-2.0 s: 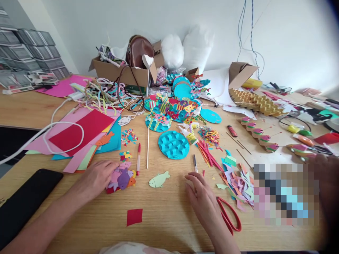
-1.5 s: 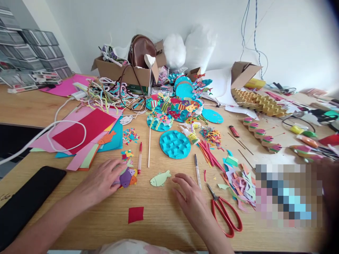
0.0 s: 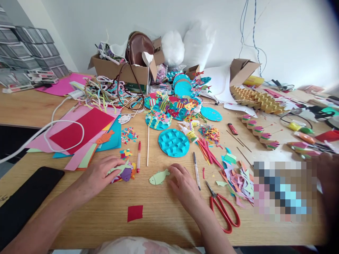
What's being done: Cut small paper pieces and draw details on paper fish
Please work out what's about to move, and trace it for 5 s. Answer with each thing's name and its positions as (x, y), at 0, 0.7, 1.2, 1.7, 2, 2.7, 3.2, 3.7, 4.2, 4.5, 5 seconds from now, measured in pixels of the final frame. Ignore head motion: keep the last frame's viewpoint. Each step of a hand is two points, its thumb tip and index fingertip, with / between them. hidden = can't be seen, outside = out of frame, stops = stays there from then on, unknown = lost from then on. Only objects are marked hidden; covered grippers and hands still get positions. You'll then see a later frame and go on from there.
small light green paper fish: (159, 178) (159, 177) (159, 174) (159, 171) (161, 171) (162, 172) (166, 172) stops
red pen: (139, 157) (139, 157) (139, 157) (139, 157) (139, 157) (139, 157) (141, 156) (142, 154) (163, 181) (169, 190) (194, 186)
left hand: (121, 167)/(125, 165) (148, 190)/(153, 192) (145, 184)/(156, 182) (147, 183)/(154, 183) (146, 177)/(155, 174) (140, 160)/(141, 163) (144, 158)/(143, 161) (142, 159)/(143, 163) (157, 183)/(161, 186) (165, 195)/(170, 196) (147, 180)/(152, 180)
right hand: (172, 179)/(165, 170) (168, 176)/(164, 174) (170, 176)/(166, 172) (170, 176)/(166, 176) (171, 173)/(167, 175) (173, 174)/(171, 175) (190, 173)/(187, 170) (198, 168)/(194, 166) (179, 178)/(169, 166) (172, 179)/(163, 172) (184, 176)/(180, 173)

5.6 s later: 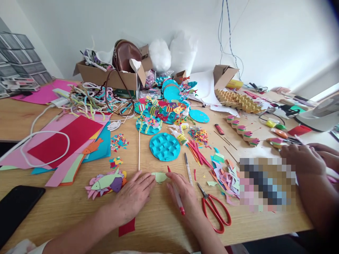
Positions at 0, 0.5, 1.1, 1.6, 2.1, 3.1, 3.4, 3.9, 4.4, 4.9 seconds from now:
red pen: (176, 190) (187, 185) (176, 189) stops
left hand: (149, 193)/(158, 183) (153, 195)/(159, 183) (149, 191)/(156, 182) (152, 192)/(157, 181) (153, 190)/(159, 181) stops
right hand: (170, 182)/(165, 176) (177, 176)/(173, 173) (166, 179)/(164, 180) stops

